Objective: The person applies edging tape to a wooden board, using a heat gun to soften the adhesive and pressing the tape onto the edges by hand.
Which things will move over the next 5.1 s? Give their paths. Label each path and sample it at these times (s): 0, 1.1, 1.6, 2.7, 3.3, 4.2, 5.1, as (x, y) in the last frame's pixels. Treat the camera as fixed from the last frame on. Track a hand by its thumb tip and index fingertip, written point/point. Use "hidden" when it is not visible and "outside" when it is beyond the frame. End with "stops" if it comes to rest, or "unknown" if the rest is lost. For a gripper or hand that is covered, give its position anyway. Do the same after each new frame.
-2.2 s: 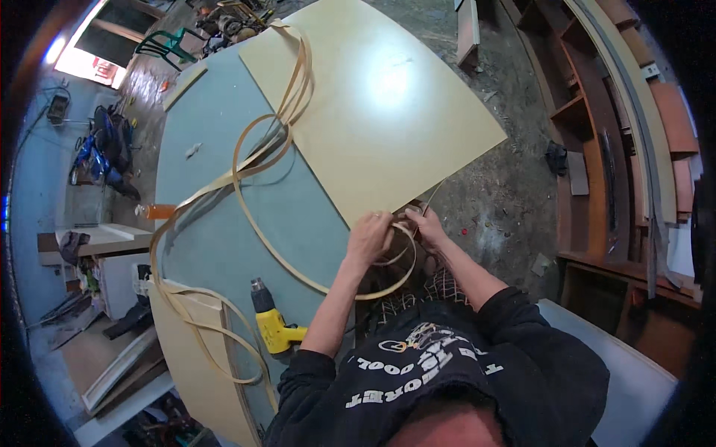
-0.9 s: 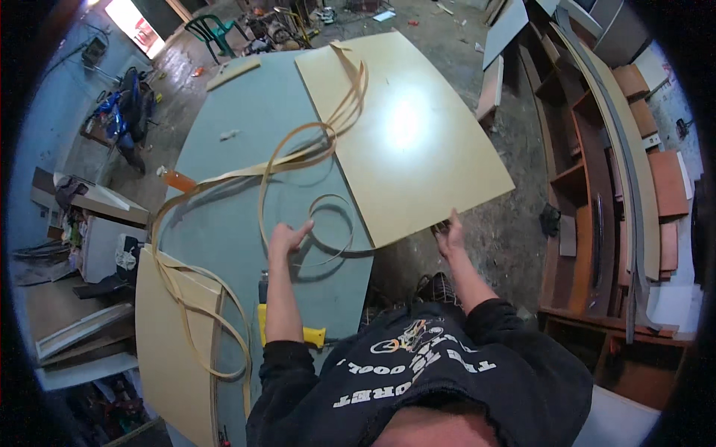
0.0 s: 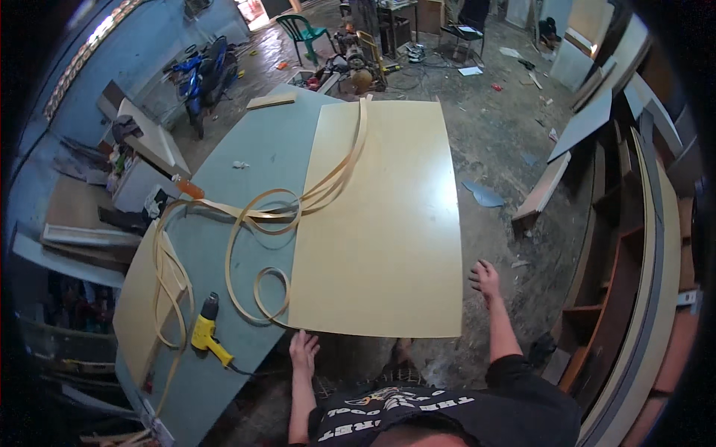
large cream wooden board: (378, 218) (375, 204) (368, 177) (378, 162) (384, 170) stops
long tan edging tape strip: (255, 321) (255, 321) (255, 321) (361, 306) (372, 306) (389, 311) (381, 298)
left hand: (297, 333)/(302, 330) (334, 322)/(335, 314) (385, 299)/(383, 290) (400, 299)/(396, 289) (410, 299)/(406, 296) (418, 295)/(415, 295) (404, 288)/(403, 287)
right hand: (477, 265)/(477, 261) (449, 177)/(458, 185) (415, 132)/(423, 140) (437, 119)/(448, 105) (419, 139)/(418, 126) (397, 272)/(371, 264) (394, 270)/(368, 260)

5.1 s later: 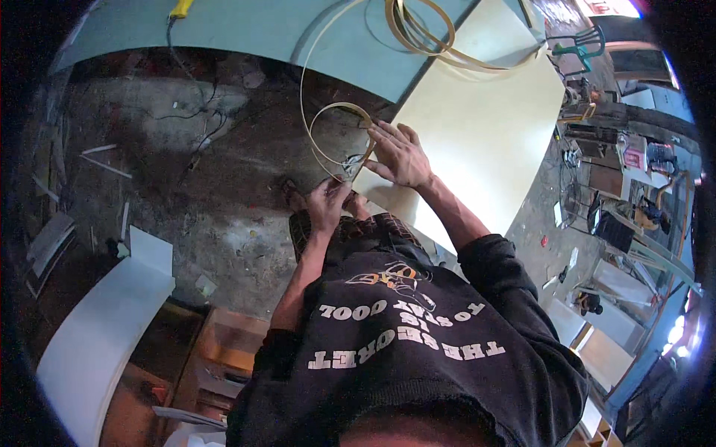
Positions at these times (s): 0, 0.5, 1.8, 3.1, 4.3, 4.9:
long tan edging tape strip: (328, 160) (324, 153) (324, 153) (318, 136) (314, 96) (314, 96)
yellow heat gun: (181, 8) (181, 8) (181, 8) (181, 8) (229, 234) (351, 295)
left hand: (347, 184)/(346, 181) (328, 172)/(324, 163) (383, 200)/(377, 196) (214, 61)/(212, 54) (208, 196)/(230, 188) (429, 152)/(457, 145)
right hand: (368, 167)/(373, 129) (392, 202)/(409, 163) (416, 230)/(422, 200) (359, 152)/(362, 136) (220, 162)/(251, 176) (314, 265)/(320, 260)

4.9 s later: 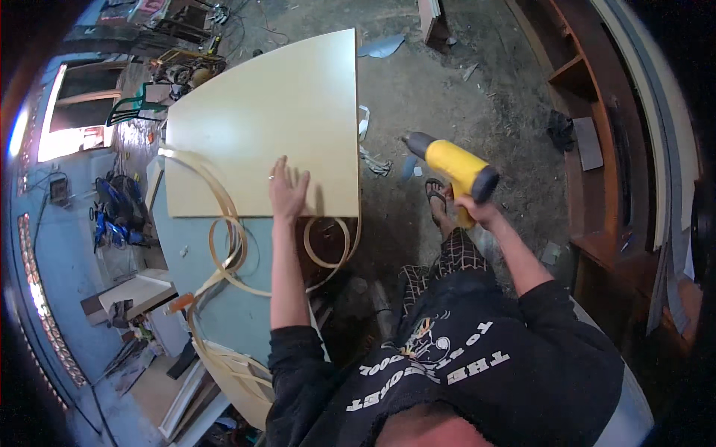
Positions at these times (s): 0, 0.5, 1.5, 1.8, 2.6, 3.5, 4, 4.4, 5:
long tan edging tape strip: (324, 280) (324, 280) (324, 280) (324, 280) (324, 280) (324, 280) (324, 280) (324, 280) (303, 254)
yellow heat gun: (455, 168) (423, 79) (434, 148) (432, 144) (452, 147) (408, 68) (417, 167) (425, 218) (454, 228)
left hand: (305, 175)/(284, 158) (281, 152)/(262, 141) (276, 144)/(262, 131) (274, 150)/(260, 139) (352, 137)/(321, 106) (288, 148)/(271, 135) (284, 142)/(270, 128) (318, 211)/(309, 197) (305, 263)/(286, 248)
right hand: (457, 198)/(452, 192) (427, 103)/(420, 108) (438, 179)/(432, 181) (439, 171)/(431, 173) (452, 170)/(444, 169) (409, 88)/(401, 89) (423, 191)/(420, 189) (427, 244)/(425, 245) (450, 246)/(445, 245)

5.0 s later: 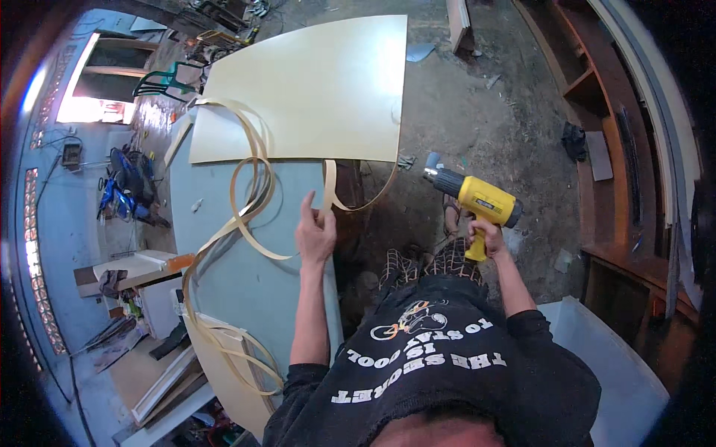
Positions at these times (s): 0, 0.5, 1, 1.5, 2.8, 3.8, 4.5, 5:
long tan edging tape strip: (332, 199) (303, 202) (301, 204) (326, 221) (367, 252) (367, 250) (367, 243) (372, 242)
yellow heat gun: (481, 198) (482, 195) (478, 197) (478, 195) (471, 185) stops
left hand: (332, 211)/(314, 194) (244, 248)/(240, 247) (253, 213)/(257, 192) (372, 213)/(370, 202) (429, 250)/(422, 251) (429, 247)/(428, 245) (422, 247)/(423, 244) (418, 248)/(420, 245)
right hand: (475, 221)/(470, 220) (477, 218)/(470, 216) (473, 221)/(471, 228) (471, 217)/(468, 221) (468, 206)/(463, 207) (471, 211)/(469, 218) stops

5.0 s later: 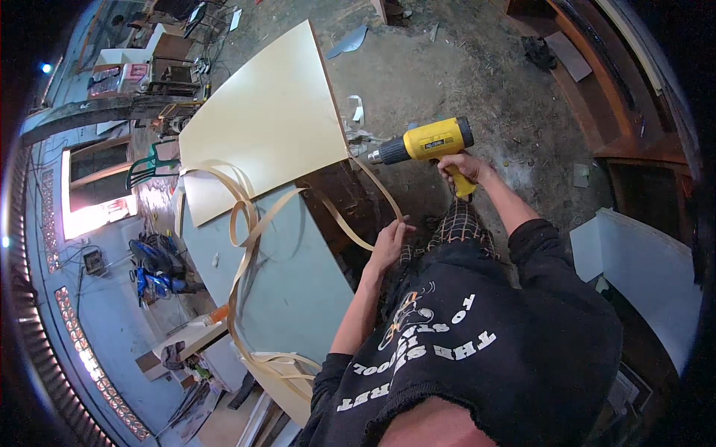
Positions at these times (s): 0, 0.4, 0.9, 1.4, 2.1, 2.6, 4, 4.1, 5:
long tan edging tape strip: (351, 235) (351, 236) (355, 239) (352, 238) (351, 237) (351, 236) (344, 239) (344, 242) (340, 246)
yellow heat gun: (431, 141) (430, 141) (415, 116) (412, 114) (412, 114) (422, 118) (419, 117) (418, 118) (418, 126)
left hand: (404, 223)/(408, 218) (401, 226)/(406, 222) (398, 232)/(402, 228) (391, 238)/(397, 234) (387, 239)/(392, 235) (387, 237)/(392, 234) (388, 236)/(395, 239) (388, 235)/(397, 239) (386, 238)/(391, 236)
right hand: (440, 165)/(441, 171) (440, 166)/(440, 170) (422, 142)/(416, 145) (420, 143)/(420, 147) (419, 145)/(418, 147) (426, 147)/(423, 151) (438, 147)/(432, 148) (436, 147)/(429, 147) (437, 148)/(438, 147)

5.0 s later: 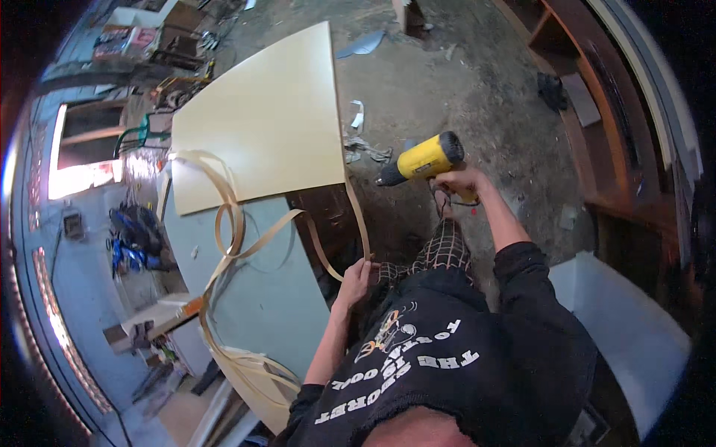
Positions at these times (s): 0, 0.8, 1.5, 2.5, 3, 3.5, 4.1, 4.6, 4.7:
long tan edging tape strip: (324, 260) (325, 267) (337, 272) (337, 255) (368, 214) (353, 216) (343, 205) (318, 201) (316, 200)
yellow heat gun: (423, 160) (471, 146) (472, 150) (458, 143) stops
left hand: (371, 260)/(376, 257) (350, 287)/(348, 286) (359, 274)/(355, 262) (303, 190)/(303, 159) (323, 165)/(317, 120) (335, 164)/(325, 111) (327, 165)/(316, 108) (322, 171)/(318, 108) (322, 170)/(318, 108)
right hand: (436, 181)/(437, 179) (468, 165)/(470, 151) (475, 167)/(476, 156) (367, 237)/(365, 226) (388, 193)/(383, 185) (385, 187)/(380, 179) (360, 194)/(355, 188) (330, 182)/(334, 172) (325, 178)/(331, 168)

